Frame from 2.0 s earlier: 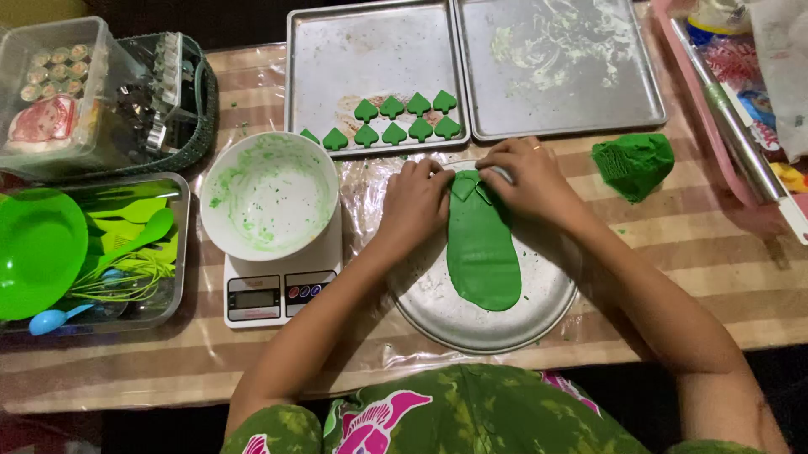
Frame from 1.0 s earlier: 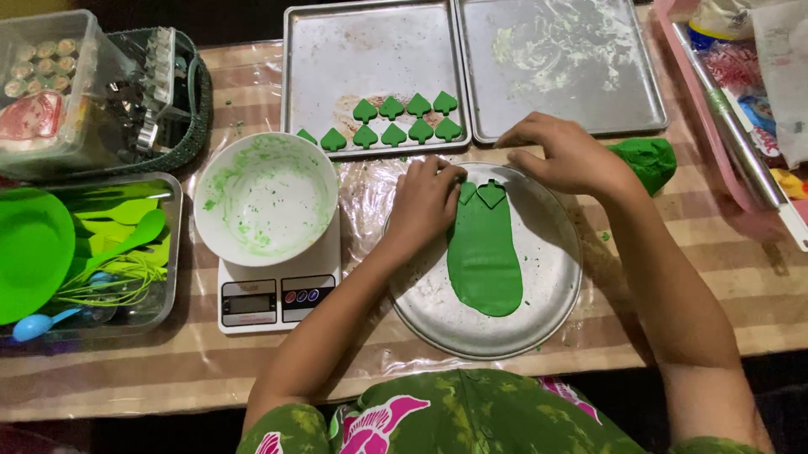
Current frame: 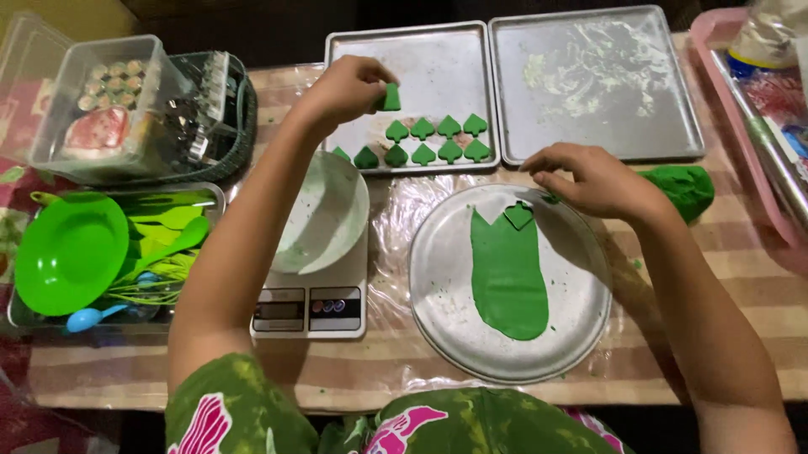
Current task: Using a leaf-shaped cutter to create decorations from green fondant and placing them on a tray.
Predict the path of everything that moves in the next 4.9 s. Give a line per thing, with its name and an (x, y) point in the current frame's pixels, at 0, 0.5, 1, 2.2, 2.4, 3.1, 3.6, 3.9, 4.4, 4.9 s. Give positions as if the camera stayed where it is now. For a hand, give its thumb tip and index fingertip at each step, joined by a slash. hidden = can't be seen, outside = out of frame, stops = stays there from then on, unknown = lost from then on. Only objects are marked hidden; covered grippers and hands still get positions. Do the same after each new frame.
small metal leaf-shaped cutter: (518, 216) (518, 216) (518, 216) (518, 216) (518, 216) (518, 216) (518, 216) (514, 216) (513, 216) (521, 199)
green fondant leaf cutout: (390, 97) (376, 121) (372, 129) stops
left hand: (373, 89)/(398, 92) (366, 119)/(365, 123) (364, 122)/(362, 122) (365, 127)/(362, 126) (366, 130)/(363, 127) (361, 127)/(361, 125) (461, 167)/(471, 170) (491, 194)/(497, 190) (495, 201)/(499, 194) (504, 201)/(506, 194)
right hand: (536, 178)/(524, 171) (525, 187)/(511, 181) (527, 184)/(516, 182) (527, 186)/(515, 185) (525, 187)/(515, 185) (523, 185)/(515, 183) (533, 204)/(531, 196) (521, 209)/(524, 201) (520, 204)/(528, 200) (537, 194)/(542, 186)

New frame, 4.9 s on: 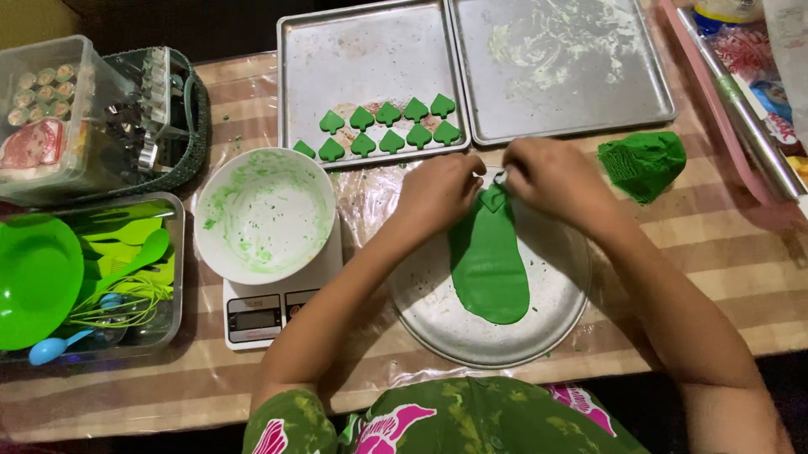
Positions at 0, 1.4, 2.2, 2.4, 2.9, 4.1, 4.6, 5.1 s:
small metal leaf-shaped cutter: (494, 180) (498, 192) (530, 167) stops
green fondant leaf cutout: (492, 199) (501, 184) (348, 79) (313, 86) (303, 119) stops
left hand: (476, 184)/(478, 176) (495, 180)/(500, 136) (339, 65)/(367, 53) (288, 80)/(315, 77) (307, 113)/(301, 106) (290, 104)/(310, 114) (290, 105)/(310, 115) (299, 108)/(311, 112)
right hand: (510, 173)/(514, 165) (527, 155)/(507, 159) (520, 145)/(521, 157) (518, 146)/(521, 158) stops

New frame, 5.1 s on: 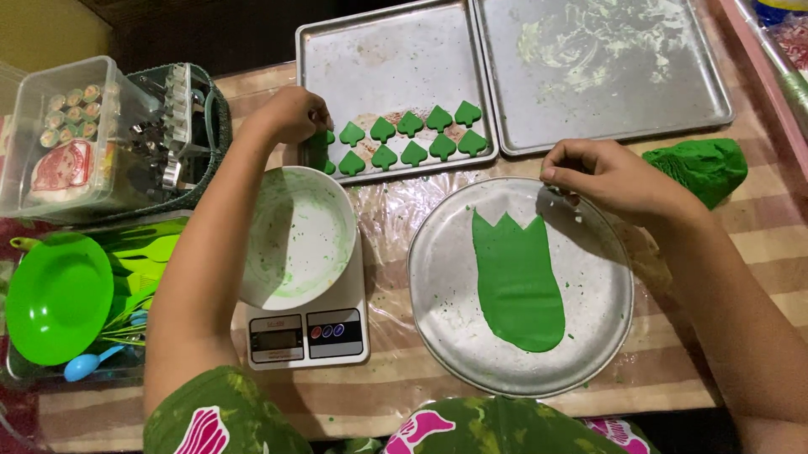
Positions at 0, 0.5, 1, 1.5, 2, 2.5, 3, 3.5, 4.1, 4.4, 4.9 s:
small metal leaf-shaped cutter: (558, 192) (562, 190) (540, 208) (476, 229) (475, 238) (481, 242) stops
left hand: (314, 126)/(327, 129) (323, 131)/(323, 129) (422, 196)/(443, 166) (470, 234)/(465, 211) (467, 239)/(467, 218) (463, 231)/(473, 215) (460, 246)/(465, 227) (465, 248)/(469, 232) (464, 241)/(471, 239) (467, 247)/(469, 231) (469, 254)/(466, 231)
right hand: (543, 172)/(543, 185) (555, 185)/(561, 189) (544, 209)/(517, 195) (493, 246)/(468, 204) (495, 242)/(488, 224) (504, 247)/(504, 232) (496, 244)/(496, 231) (504, 247)/(505, 236) (494, 231)/(494, 232) (497, 230)/(498, 226) (497, 243)/(496, 232)

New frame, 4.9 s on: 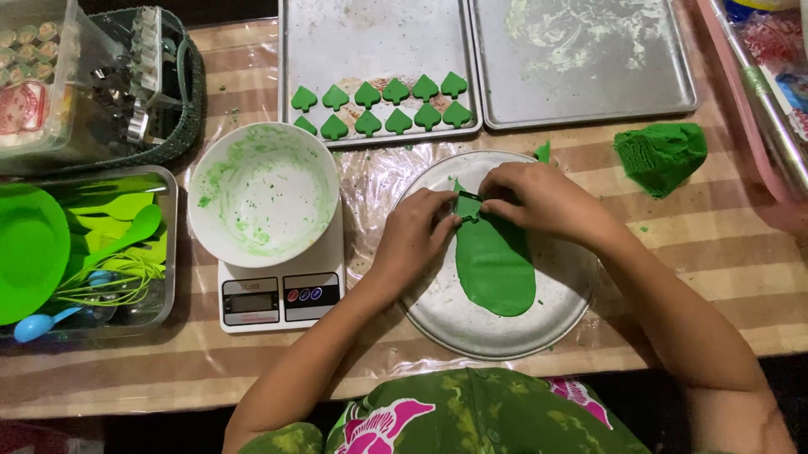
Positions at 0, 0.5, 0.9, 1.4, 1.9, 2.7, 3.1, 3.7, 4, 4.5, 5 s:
left hand: (457, 217)/(456, 195) (454, 220)/(454, 202) (452, 222)/(455, 209) (451, 219)/(454, 208) (452, 216)/(455, 206) (451, 216)/(451, 199) (458, 215)/(456, 199) (460, 217)/(457, 213) (457, 219)/(455, 219) (445, 208)/(465, 185) (468, 194)/(461, 178)
right hand: (485, 207)/(485, 197) (485, 207)/(484, 199) (485, 207)/(484, 199) (484, 208)/(484, 199) (485, 205)/(483, 198) (492, 198)/(485, 181) (471, 222)/(463, 194) (469, 222)/(472, 199) (469, 224)/(471, 200) (505, 168)/(495, 153) (475, 197)/(464, 176)

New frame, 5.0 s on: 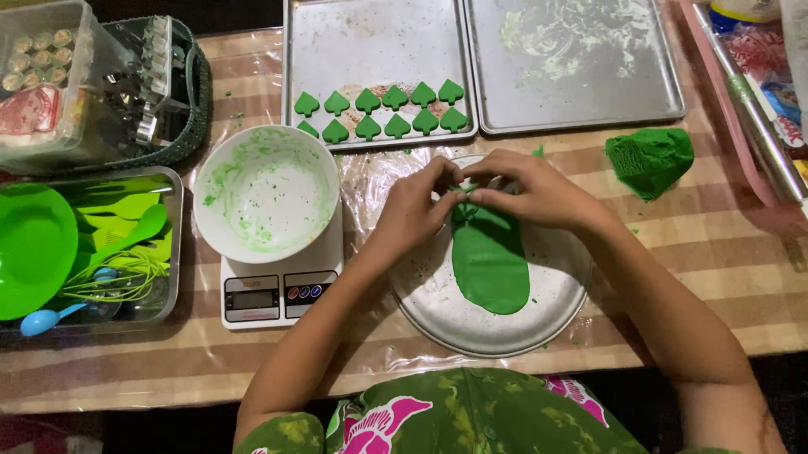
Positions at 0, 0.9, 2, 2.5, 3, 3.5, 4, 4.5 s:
small metal leaf-shaped cutter: (465, 193) (466, 210) (498, 178) (502, 179) (495, 182) (491, 189) stops
green fondant leaf cutout: (465, 210) (466, 212) hidden (308, 65) (306, 72) stops
left hand: (464, 194)/(457, 179) (458, 200)/(460, 196) (473, 215)/(472, 204) (312, 55)/(316, 51) (307, 57)/(317, 57) (304, 60)/(312, 60) stops
right hand: (470, 197)/(459, 177) (493, 176)/(487, 164) (500, 176)/(496, 167) (506, 170)/(498, 168) (498, 169)/(495, 172) (495, 177)/(489, 178) stops

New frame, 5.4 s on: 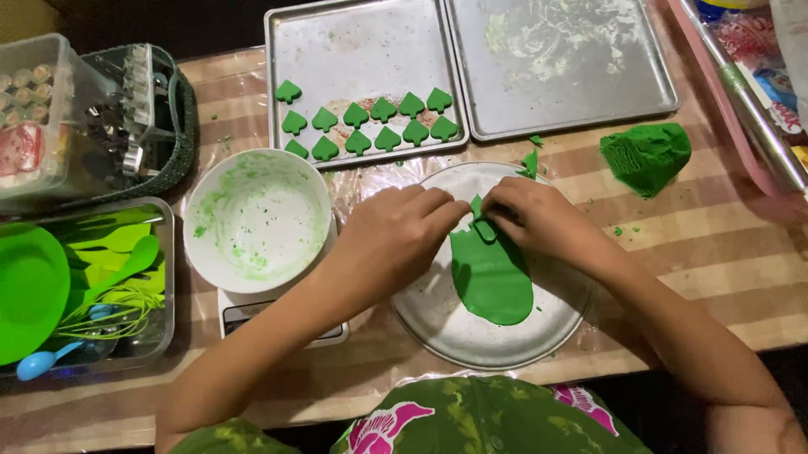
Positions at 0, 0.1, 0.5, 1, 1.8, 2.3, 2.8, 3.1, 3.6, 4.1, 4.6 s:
left hand: (442, 212)/(457, 214) (448, 205)/(456, 209) (459, 223)/(461, 219) (472, 240)/(465, 228) (465, 228)/(463, 223) (463, 226)/(464, 223) (467, 227)/(464, 226) (464, 224)/(464, 214) (469, 229)/(469, 223) (470, 225)/(467, 227) (459, 227)/(464, 217)
right hand: (490, 218)/(487, 209) (493, 215)/(492, 208) (493, 210)/(491, 202) (509, 216)/(501, 203) (501, 218)/(496, 206) (500, 219)/(496, 207) (501, 221)/(502, 210) (498, 215)/(489, 189) (493, 220)/(479, 198) (490, 223)/(485, 210) (497, 220)/(483, 209)

